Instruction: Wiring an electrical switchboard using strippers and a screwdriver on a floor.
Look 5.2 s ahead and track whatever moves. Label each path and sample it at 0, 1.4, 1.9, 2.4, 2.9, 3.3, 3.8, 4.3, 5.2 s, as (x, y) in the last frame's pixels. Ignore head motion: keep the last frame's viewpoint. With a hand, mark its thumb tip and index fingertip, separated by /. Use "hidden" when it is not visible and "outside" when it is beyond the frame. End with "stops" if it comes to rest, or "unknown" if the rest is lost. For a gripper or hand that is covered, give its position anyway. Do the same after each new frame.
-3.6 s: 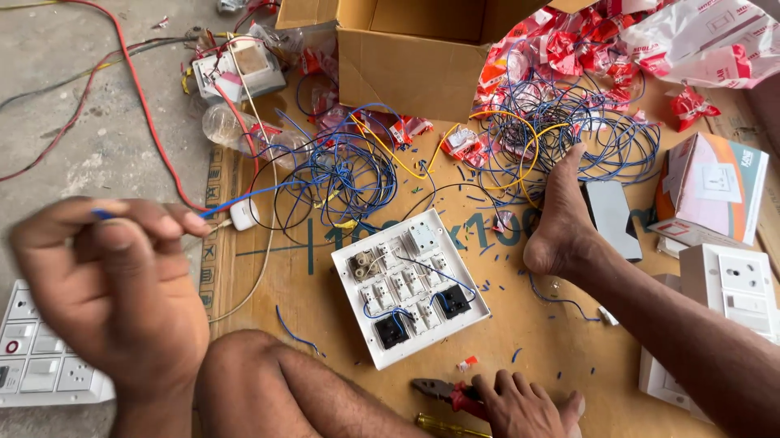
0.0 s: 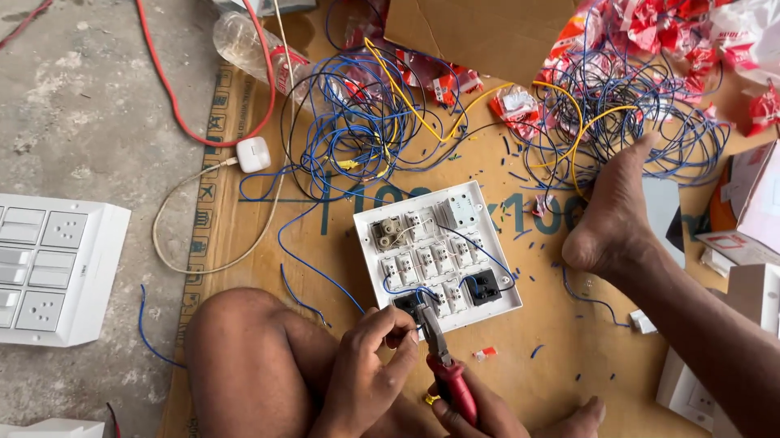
red-handled pliers: (445, 365) (462, 366) (457, 357) (549, 323) (564, 341) (546, 337) (530, 347) (518, 341) (531, 355)
long blue wire: (319, 273) (361, 263) (349, 263) (291, 264) stops
short blue jumper wire: (480, 248) (480, 248) (480, 248) (480, 248) (508, 264) (541, 306) (559, 299) (549, 301) (543, 304)
left hand: (414, 336)/(410, 336) (421, 341)/(438, 342) (443, 348)/(415, 356) (439, 334)/(407, 300) (457, 230)/(461, 234) (485, 297)/(490, 306) (497, 314)/(497, 319) (477, 314)/(477, 320) (487, 325)/(483, 325)
right hand: (438, 412)/(440, 358) (456, 388)/(456, 349) (449, 375)/(447, 353) (526, 338)/(520, 317) (536, 355)/(530, 330) (519, 365)/(518, 330) (507, 378)/(510, 327) (502, 373)/(509, 324) (508, 389)/(516, 350)

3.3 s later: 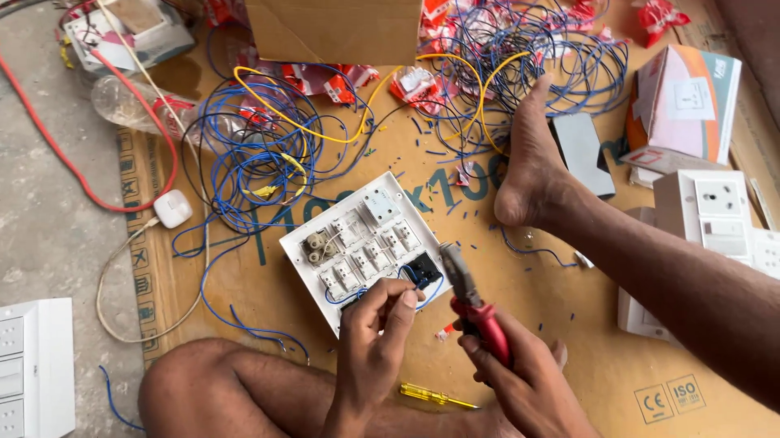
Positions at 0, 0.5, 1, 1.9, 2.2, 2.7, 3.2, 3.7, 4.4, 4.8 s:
red-handled pliers: (477, 314) (459, 329) (453, 324) (465, 335) (461, 330) (468, 324) (491, 308) (488, 315) stops
long blue wire: (214, 310) (214, 310) (214, 310) (214, 310) (214, 310) (214, 310) (214, 310) (214, 310) (251, 297) (275, 312)
short blue jumper wire: (431, 294) (442, 285) (438, 287) (439, 290) (442, 298) (452, 291) (441, 311) (453, 301) (447, 284) (441, 287)
left hand: (407, 292)/(418, 298) (423, 305)/(426, 309) (412, 308)/(415, 313) (426, 315)/(426, 315) (414, 308)/(427, 321) (461, 317)/(418, 335) (420, 327)/(407, 340) (349, 345)/(343, 334) (324, 317)/(323, 309) (366, 343)/(364, 338)
right hand: (466, 345)/(465, 310) (456, 361)/(453, 310) (455, 356)/(454, 306) (462, 371)/(464, 330) (465, 360)/(462, 324) (464, 339)/(464, 311) (493, 340)/(505, 304) (431, 370)/(426, 353) (419, 322)/(404, 305) (388, 327)/(377, 317)

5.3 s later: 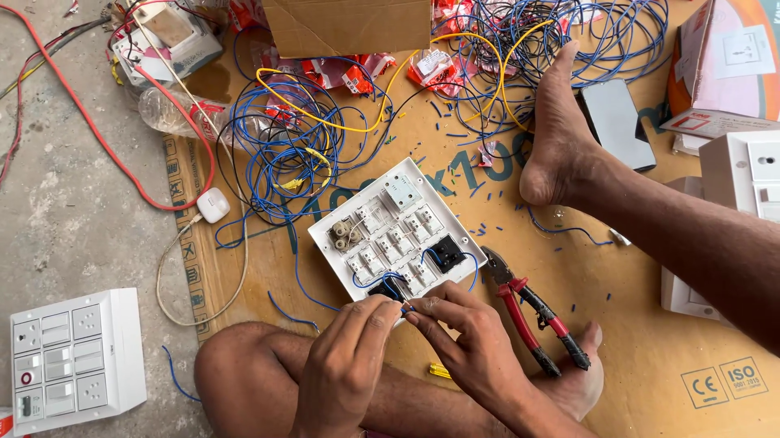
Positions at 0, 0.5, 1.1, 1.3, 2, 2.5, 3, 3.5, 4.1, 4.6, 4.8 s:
long blue wire: (305, 292) (303, 292) (308, 291) (312, 284) (318, 293) (322, 292) (329, 297) (327, 293) (327, 294) (312, 302) (304, 302)
short blue jumper wire: (474, 270) (477, 270) (475, 271) (470, 269) (470, 269) (470, 269) (465, 273) (470, 271) (467, 274) (430, 289) (437, 296)
left hand: (385, 322)/(389, 298) (394, 330)/(401, 308) (398, 329)/(395, 312) (397, 330)/(393, 327) (404, 340)/(395, 327) (403, 345)/(391, 324) (404, 351)/(394, 343) (397, 353)/(398, 350) (390, 359)/(394, 344) (373, 326)/(370, 334) (375, 319)/(371, 323)
right hand: (413, 320)/(410, 308) (419, 331)/(413, 319) (416, 333)/(415, 318) (421, 332)/(412, 319) (423, 335)/(414, 324) (420, 339)/(412, 327) (425, 353)/(408, 342) (421, 352)/(415, 339) (417, 353)/(414, 340) (442, 350)/(437, 337) (450, 367)/(448, 346)

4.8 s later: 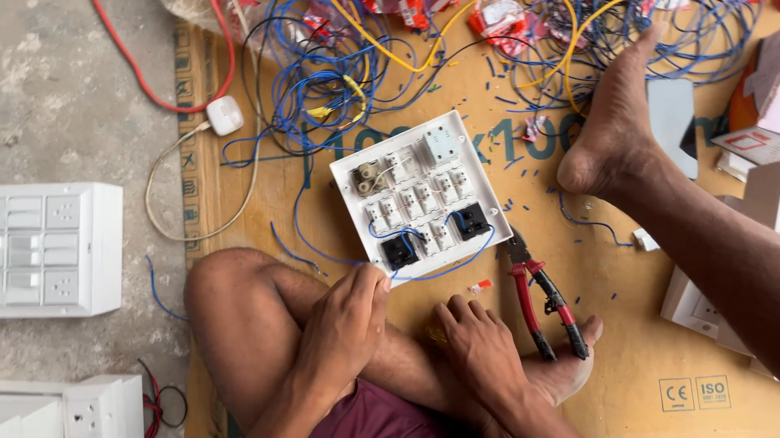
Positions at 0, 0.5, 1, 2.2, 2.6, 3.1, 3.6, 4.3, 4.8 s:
yellow screwdriver: (438, 333) (454, 289) (432, 276) (400, 241) (404, 237) (392, 244) (381, 242) (391, 235) (385, 240)
long blue wire: (312, 248) (310, 243) (314, 243) (301, 232) stops
short blue jumper wire: (453, 266) (429, 276) (468, 241) (407, 260) (415, 252) (408, 254) (411, 253) (418, 250) (412, 251)
left hand: (385, 279)/(378, 283) (386, 283)/(383, 254) (401, 277)/(405, 267) (384, 261)/(378, 257) (392, 255)/(388, 255) stops
right hand: (441, 338)/(442, 318) (433, 298)/(437, 271) (415, 281)/(422, 271) (410, 250)/(415, 230) (412, 245)/(418, 228) (403, 253)/(399, 233) (397, 248)/(387, 229) (410, 241)/(392, 213) (398, 250)/(383, 222)

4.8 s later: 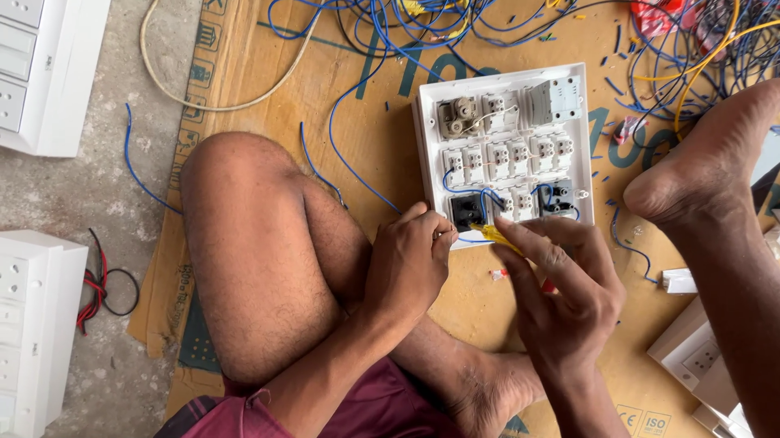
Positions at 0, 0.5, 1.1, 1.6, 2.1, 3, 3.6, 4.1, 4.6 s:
yellow screwdriver: (497, 235) (499, 237) (493, 270) hidden hidden (514, 266) hidden hidden hidden
long blue wire: (349, 168) (348, 171) (376, 182) (376, 179) (376, 178) (370, 176) (350, 181) (347, 175) (347, 175)
short blue jumper wire: (473, 241) (474, 243) (549, 238) (536, 240) (558, 236) (558, 234) (547, 239) hidden hidden
left hand: (453, 235)/(445, 237) (453, 237)/(445, 239) (467, 259)/(472, 251) (457, 259)/(446, 267) (468, 256)/(464, 235) (478, 265)/(470, 238) (450, 240)/(441, 235) (445, 230)/(435, 230) (441, 225)/(433, 229)
right hand: (499, 249)/(510, 214) (504, 247)/(509, 213) (462, 268)/(468, 244) (469, 266)/(476, 250) (473, 255)/(477, 243) (482, 245)/(481, 249) (468, 247)/(470, 210) (459, 229)/(451, 214) (458, 218)/(450, 195)

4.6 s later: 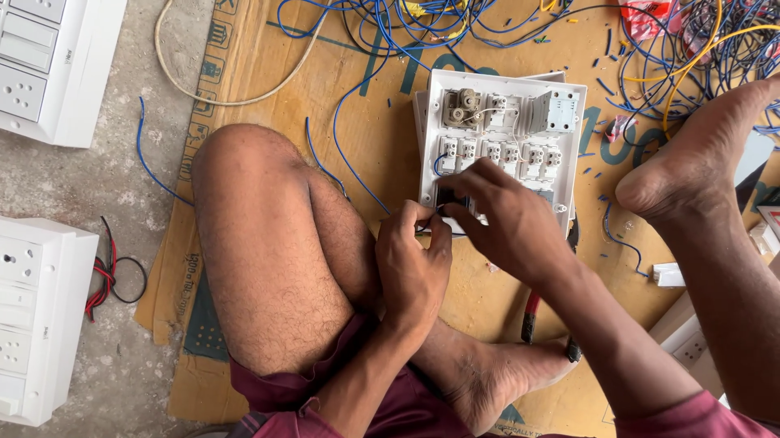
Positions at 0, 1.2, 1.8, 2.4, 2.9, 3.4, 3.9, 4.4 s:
yellow screwdriver: hidden hidden hidden hidden hidden (567, 196) (508, 202) (473, 219)
long blue wire: (347, 165) (345, 163) (352, 139) stops
short blue jumper wire: hidden hidden (463, 228) (459, 224) (458, 224) (495, 222) (473, 222) (455, 223)
left hand: (439, 217)/(430, 220) (439, 219)/(431, 209) (432, 211)/(425, 198) (433, 201)/(427, 197) (435, 206)/(430, 198) (442, 214)/(438, 205) (441, 216)/(438, 211) (442, 213)/(435, 212)
right hand: (456, 209)/(448, 187) (483, 212)/(478, 186) (476, 219)/(478, 184) (472, 219)/(475, 190) (474, 221)/(477, 190) (536, 209)/(528, 169) (500, 198)/(516, 180) (466, 235)/(468, 198)

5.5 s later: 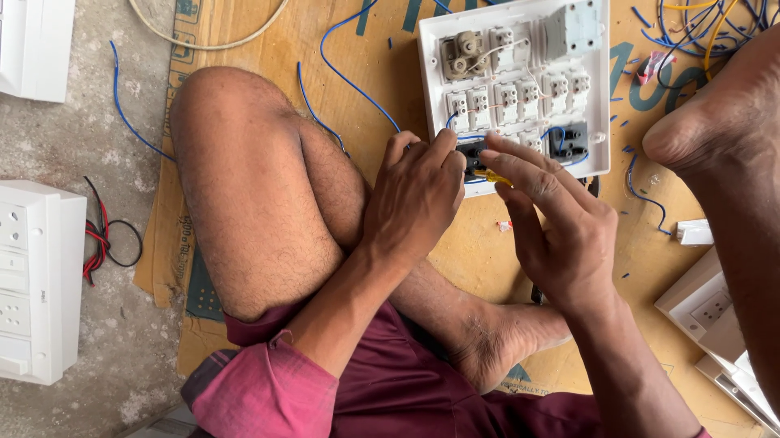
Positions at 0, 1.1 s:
short blue jumper wire: (475, 181) (552, 165)
right hand: (503, 179)/(496, 145) (490, 200)/(491, 160)

